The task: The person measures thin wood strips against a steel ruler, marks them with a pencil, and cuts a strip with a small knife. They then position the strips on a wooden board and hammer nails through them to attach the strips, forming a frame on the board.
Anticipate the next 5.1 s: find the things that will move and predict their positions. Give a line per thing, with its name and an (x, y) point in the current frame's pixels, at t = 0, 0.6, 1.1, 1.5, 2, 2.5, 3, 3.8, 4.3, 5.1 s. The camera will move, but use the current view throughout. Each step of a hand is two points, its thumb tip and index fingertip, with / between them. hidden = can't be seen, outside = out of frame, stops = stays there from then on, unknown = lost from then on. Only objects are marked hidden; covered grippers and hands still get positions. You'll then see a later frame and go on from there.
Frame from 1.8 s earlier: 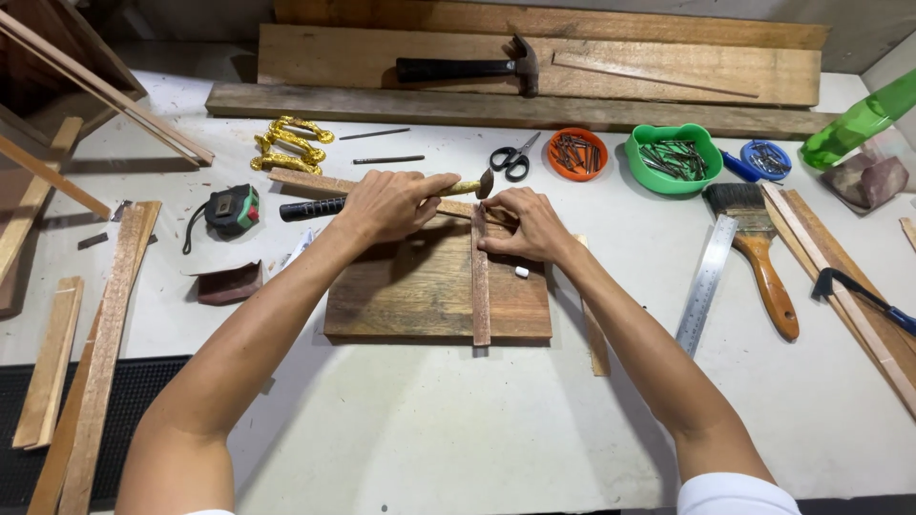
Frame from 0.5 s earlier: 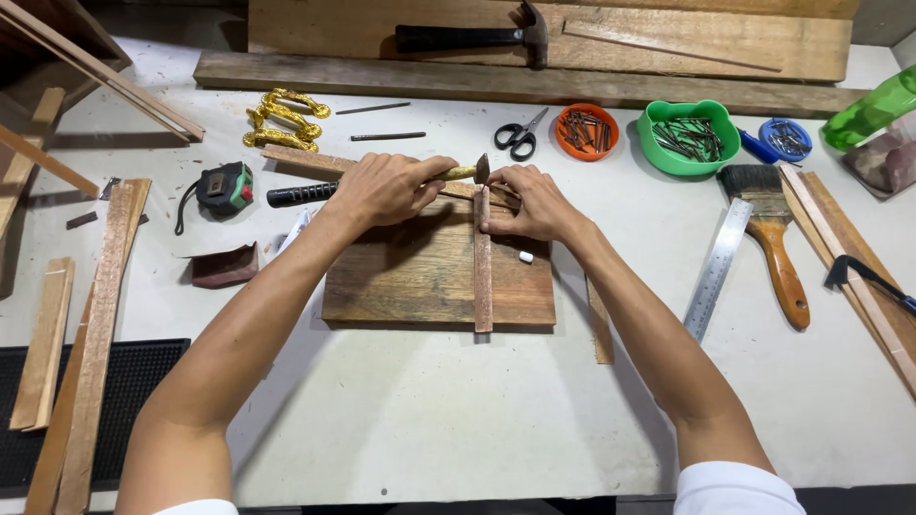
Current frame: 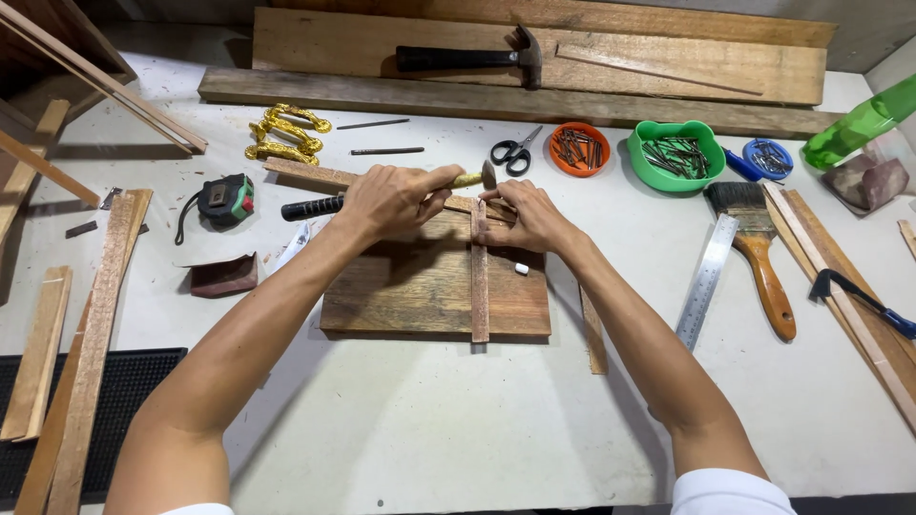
small yellow-handled hammer: (401, 192) (397, 194) (401, 180) (396, 196) (395, 200) (397, 206) (398, 199) (394, 214) (384, 210) (487, 239)
long brown wood strip: (391, 189) (391, 190) (390, 189) (391, 189) (390, 186) (390, 187) (390, 188) (389, 188) (390, 187) (420, 195)
short reddish wood strip: (479, 272) (482, 272) (483, 271) (484, 271) (484, 272) (485, 273) (485, 273) (484, 272) (483, 269) (514, 284)
left hand: (449, 193)/(462, 174) (449, 188)/(464, 170) (448, 176)/(459, 155) (448, 199)/(457, 185) (451, 207)/(454, 192) (454, 206)/(455, 197) (459, 190)/(466, 177) (451, 209)/(454, 192) (437, 205)/(432, 195) (530, 226)/(517, 217)
right hand: (479, 245)/(485, 206) (479, 244)/(485, 204) (481, 243)/(485, 204) (481, 244)/(488, 204) (481, 243)/(492, 206) (481, 243)/(491, 204) (482, 242)/(488, 205) (480, 243)/(489, 206) (484, 244)/(490, 199) (576, 228)/(579, 191)

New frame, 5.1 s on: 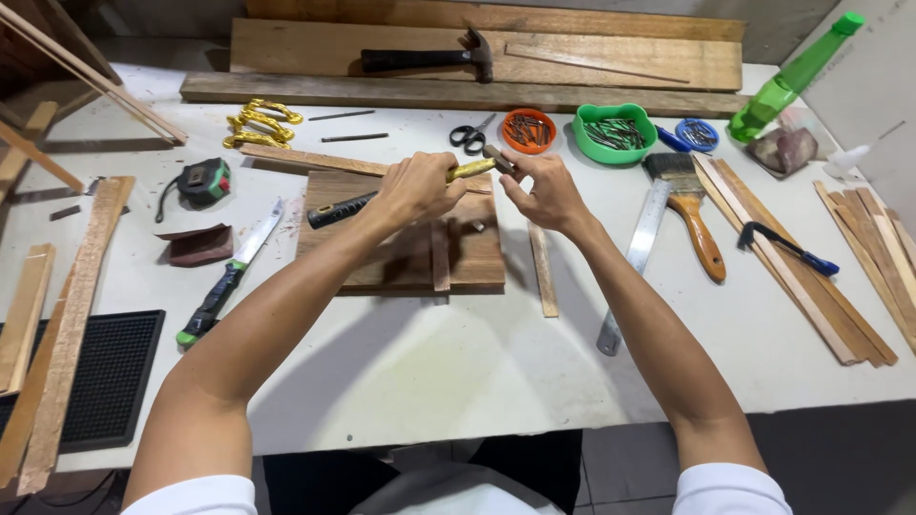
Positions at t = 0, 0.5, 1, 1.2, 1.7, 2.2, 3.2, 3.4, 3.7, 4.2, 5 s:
small yellow-handled hammer: (415, 187) (553, 262) (574, 272) (580, 275) (596, 283) stops
long brown wood strip: (365, 167) (365, 167) (365, 167) (365, 167) (365, 167) (366, 182) (361, 182) (365, 182) (353, 179) (358, 179) (322, 182)
left hand: (460, 184)/(451, 180) (572, 241)/(557, 240) (592, 254)/(577, 247) (605, 257)/(580, 245) (511, 227)/(494, 223) (424, 194)/(426, 184) (436, 191)/(432, 187) (438, 195)/(433, 183) (436, 189)/(432, 185) (431, 191)/(431, 184) (412, 189)/(408, 178)
right hand: (500, 184)/(500, 152) (611, 215)/(606, 201) (621, 223)/(617, 212) (622, 226)/(618, 214) (520, 216)/(514, 201) (471, 201)/(468, 185) (470, 201)/(472, 191) (466, 205)/(469, 189) (467, 199)/(475, 190) (463, 197)/(469, 186) (446, 197)/(445, 180)

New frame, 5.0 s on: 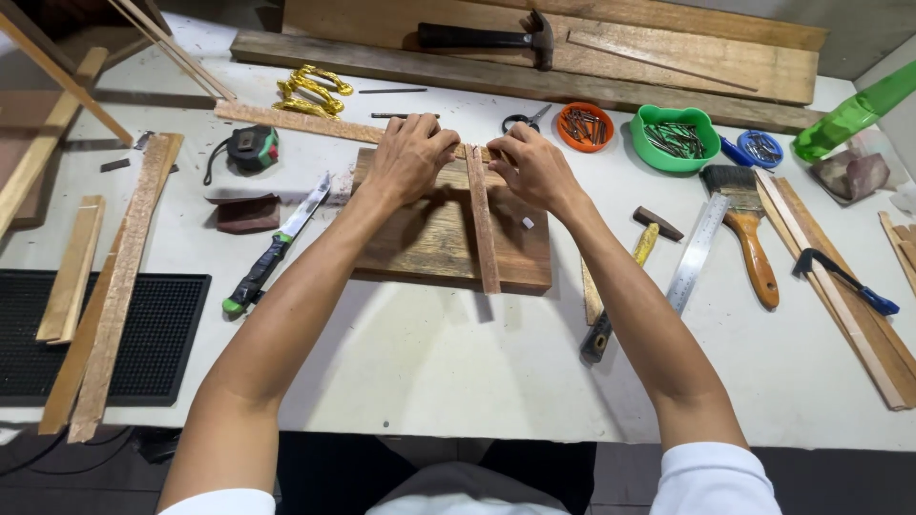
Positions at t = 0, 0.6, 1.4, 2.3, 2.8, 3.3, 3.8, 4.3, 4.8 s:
long brown wood strip: (364, 133) (287, 236) (325, 278) (369, 284) (390, 290) (427, 272) (503, 230) (516, 246) (524, 253)
short reddish wood strip: (482, 219) (435, 212) (413, 191) (395, 173) (409, 170) (404, 155) (420, 160) (434, 181) (440, 177)
left hand: (454, 152)/(451, 139) (377, 190)/(372, 171) (350, 214)/(338, 201) (350, 203)/(310, 169) (343, 185)/(355, 170) (346, 188)/(358, 179) (408, 231)/(409, 209) (422, 250)/(427, 229) (433, 242)/(430, 227)
right hand: (489, 164)/(490, 146) (421, 181)/(419, 163) (395, 200)/(393, 181) (394, 204)/(396, 191) (368, 208)/(379, 198) (371, 207)/(376, 195) (444, 229)/(444, 213) (457, 245)/(459, 231) (453, 244)/(458, 231)

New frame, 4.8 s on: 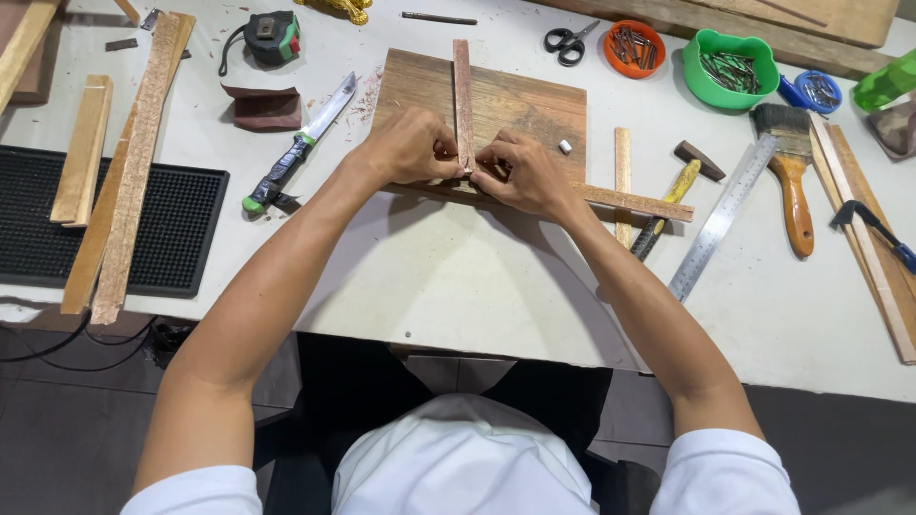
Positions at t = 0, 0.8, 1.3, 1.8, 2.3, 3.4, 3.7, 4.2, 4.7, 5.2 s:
short reddish wood strip: (464, 107) (461, 113) (451, 115) (471, 131) stops
long pale wood strip: (137, 160) (137, 160) (137, 160) (137, 160) (137, 160) (122, 178) (104, 149) (128, 94) (286, 99) (430, 96)
left hand: (455, 173)/(453, 157) (454, 177)/(449, 159) (430, 152)/(415, 147) (282, 167)/(261, 166) (171, 199)/(152, 202) (136, 163)/(97, 146) (112, 153)/(100, 140) (149, 95)/(136, 73) (283, 92)/(291, 92) (430, 82)/(444, 90)
right hand: (475, 177)/(481, 164) (477, 180)/(479, 158) (452, 153)/(462, 145) (291, 155)/(301, 146) (189, 166)/(188, 154) (124, 127)/(99, 117) (129, 117)/(102, 109) (181, 78)/(167, 42) (339, 80)/(321, 54) (494, 114)/(488, 80)

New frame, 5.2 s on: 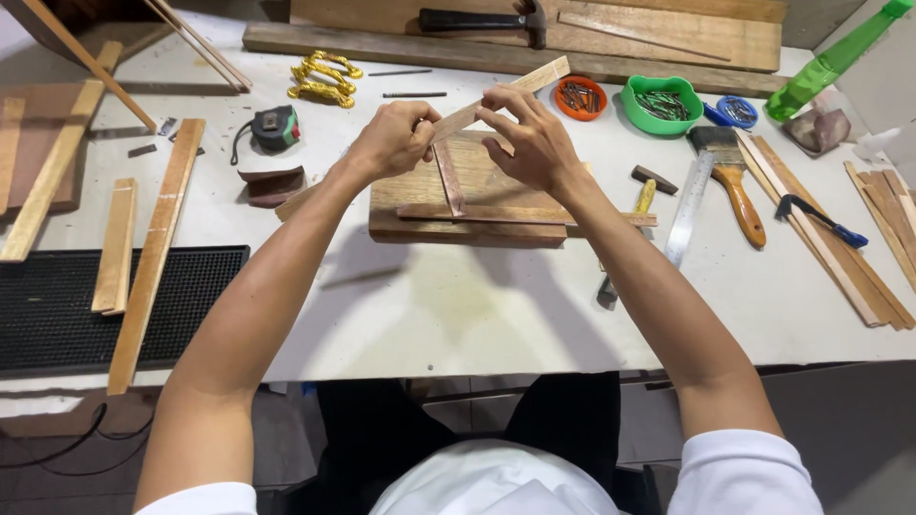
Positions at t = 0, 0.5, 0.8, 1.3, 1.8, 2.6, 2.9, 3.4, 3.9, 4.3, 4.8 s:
short reddish wood strip: (448, 176) (448, 176) (448, 176) (448, 176) (448, 176) (448, 176) (448, 176) (468, 179) (457, 173) (454, 169) (454, 165)
long pale wood strip: (429, 134) (457, 133) (477, 143) (512, 153) (510, 145) (543, 127) (558, 136) (570, 139) stops
left hand: (429, 122)/(440, 129) (454, 120)/(468, 123) (466, 138)/(484, 130) (503, 159)/(509, 145) (500, 132)/(500, 120) (473, 127)/(472, 124) (482, 136)/(481, 134) (488, 169)/(460, 169) (456, 168)/(452, 173) (459, 166)/(438, 144) (462, 163)/(443, 137)
right hand: (486, 142)/(477, 114) (497, 144)/(494, 96) (505, 139)/(502, 98) (522, 134)/(528, 95) (494, 116)/(510, 74) (530, 134)/(512, 120) (529, 147)/(527, 127) (541, 151)/(541, 136) (551, 140)/(553, 131) (554, 141)/(553, 132) (546, 143)/(544, 132)

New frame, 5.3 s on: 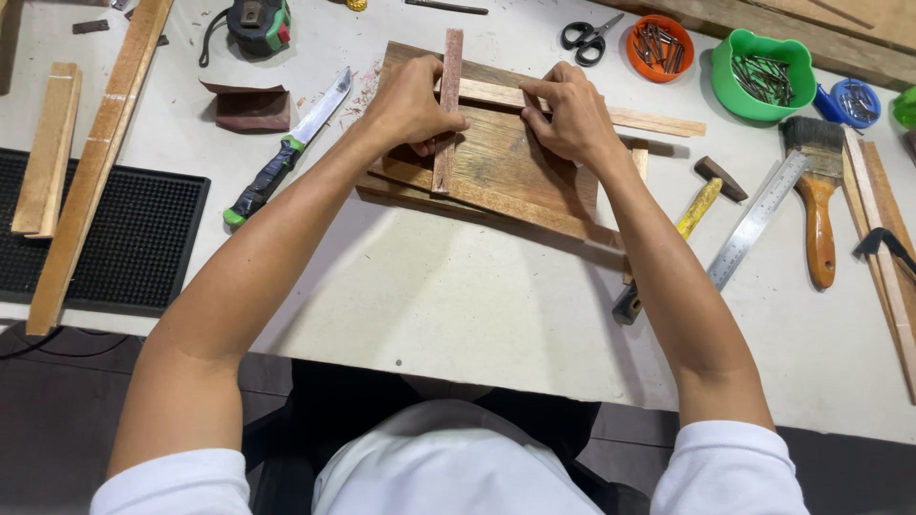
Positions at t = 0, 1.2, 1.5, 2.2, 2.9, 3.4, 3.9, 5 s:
short reddish wood strip: (448, 112) (445, 129) (445, 134) (451, 133) (463, 143) (460, 134) (454, 136) (461, 143)
long pale wood strip: (565, 106) (559, 93) (555, 89) (554, 89) (557, 93) (555, 87) (554, 88) (545, 92)
left hand: (459, 118)/(442, 75) (456, 127)/(437, 97) (458, 132)/(438, 100) (416, 74)/(412, 67) (431, 95)/(428, 63) (430, 78)/(430, 60) (424, 78)/(424, 59) (403, 55)/(406, 53)
right hand: (523, 111)/(524, 87) (532, 92)/(531, 79) (532, 89)/(529, 77) (514, 98)/(514, 65) (450, 139)/(469, 63) (446, 172)/(451, 101) (440, 175)/(446, 103) (479, 83)/(475, 69)

